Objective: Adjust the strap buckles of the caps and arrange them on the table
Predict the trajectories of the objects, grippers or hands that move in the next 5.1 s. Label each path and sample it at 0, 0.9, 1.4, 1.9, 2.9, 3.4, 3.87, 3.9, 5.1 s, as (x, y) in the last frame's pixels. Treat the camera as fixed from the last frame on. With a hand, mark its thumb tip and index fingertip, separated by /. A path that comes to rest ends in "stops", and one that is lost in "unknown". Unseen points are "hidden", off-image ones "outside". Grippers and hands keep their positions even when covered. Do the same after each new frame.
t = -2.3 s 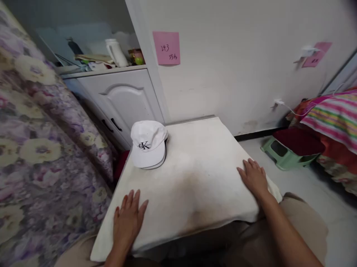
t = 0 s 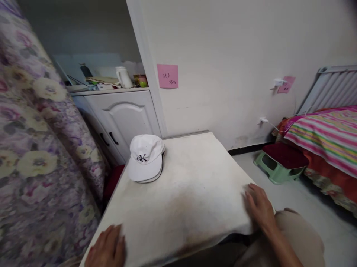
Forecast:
white CK baseball cap: (146, 156) (146, 156) (146, 156) (146, 156) (146, 156) (146, 158) (140, 144) (139, 141) (200, 196)
left hand: (123, 239)/(127, 227) (141, 183)/(145, 207) (160, 170)/(170, 194) (161, 166)/(170, 188) (160, 193)/(158, 191) (143, 185)/(140, 182) (136, 160)/(134, 154) (136, 157)/(134, 152) (178, 186)/(182, 183)
right hand: (247, 194)/(247, 188) (206, 166)/(204, 191) (203, 160)/(202, 186) (202, 157)/(202, 182) (197, 200)/(194, 202) (197, 200)/(193, 203) (196, 200)/(192, 203) (196, 200)/(192, 203) (220, 184)/(210, 178)

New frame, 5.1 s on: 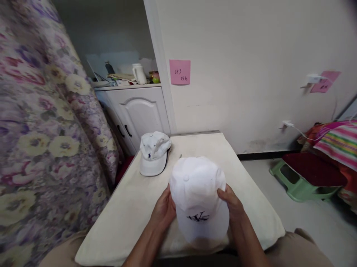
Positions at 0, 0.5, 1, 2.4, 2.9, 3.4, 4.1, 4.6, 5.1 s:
white CK baseball cap: (198, 199) (200, 185) (217, 202) (221, 224) (227, 221) (223, 224) stops
left hand: (175, 185)/(180, 182) (169, 170)/(175, 164) (188, 183)/(184, 183) (191, 200)/(191, 202) (194, 203)/(191, 205) stops
right hand: (218, 192)/(209, 182) (232, 180)/(220, 171) (247, 195)/(235, 190) (234, 185)/(228, 192) (232, 182)/(223, 192) (212, 194)/(213, 202) (210, 199)/(211, 207) (208, 200)/(209, 209) (207, 202)/(208, 210)

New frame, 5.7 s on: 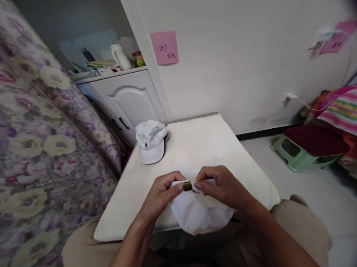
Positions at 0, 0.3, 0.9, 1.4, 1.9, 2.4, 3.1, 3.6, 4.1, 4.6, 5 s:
left hand: (186, 185)/(185, 190) (188, 188)/(185, 194) (190, 188)/(187, 193) (188, 185)/(184, 189) (190, 184)/(186, 188) (191, 186)/(188, 190) (193, 189)/(186, 196) (191, 191)/(189, 199) (195, 193)/(189, 199) stops

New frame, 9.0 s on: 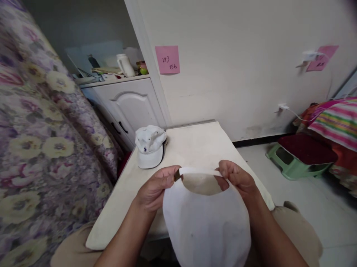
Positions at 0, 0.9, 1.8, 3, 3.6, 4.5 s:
white CK baseball cap: (206, 219) (202, 197) (203, 190) (204, 193) (200, 194) (198, 196)
right hand: (229, 179)/(224, 177) (215, 163)/(214, 158) (212, 158)/(210, 155) (234, 181)/(236, 179) (220, 223)/(220, 229) (217, 227)/(218, 220)

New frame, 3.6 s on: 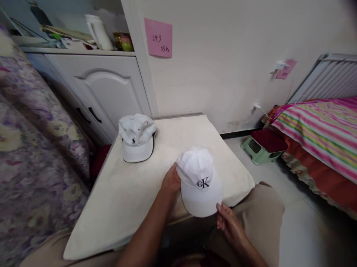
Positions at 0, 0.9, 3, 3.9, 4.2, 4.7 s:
white CK baseball cap: (199, 181) (198, 183) (203, 125) stops
left hand: (179, 163)/(184, 160) (180, 166)/(184, 162) (179, 169)/(181, 169) (180, 170)/(182, 170) (172, 172)/(174, 171) (133, 173)/(132, 167)
right hand: (217, 204)/(215, 209) (214, 208)/(213, 203) (213, 133)/(212, 134) (210, 150)/(212, 146) (206, 161)/(205, 159) (205, 161)/(204, 160)

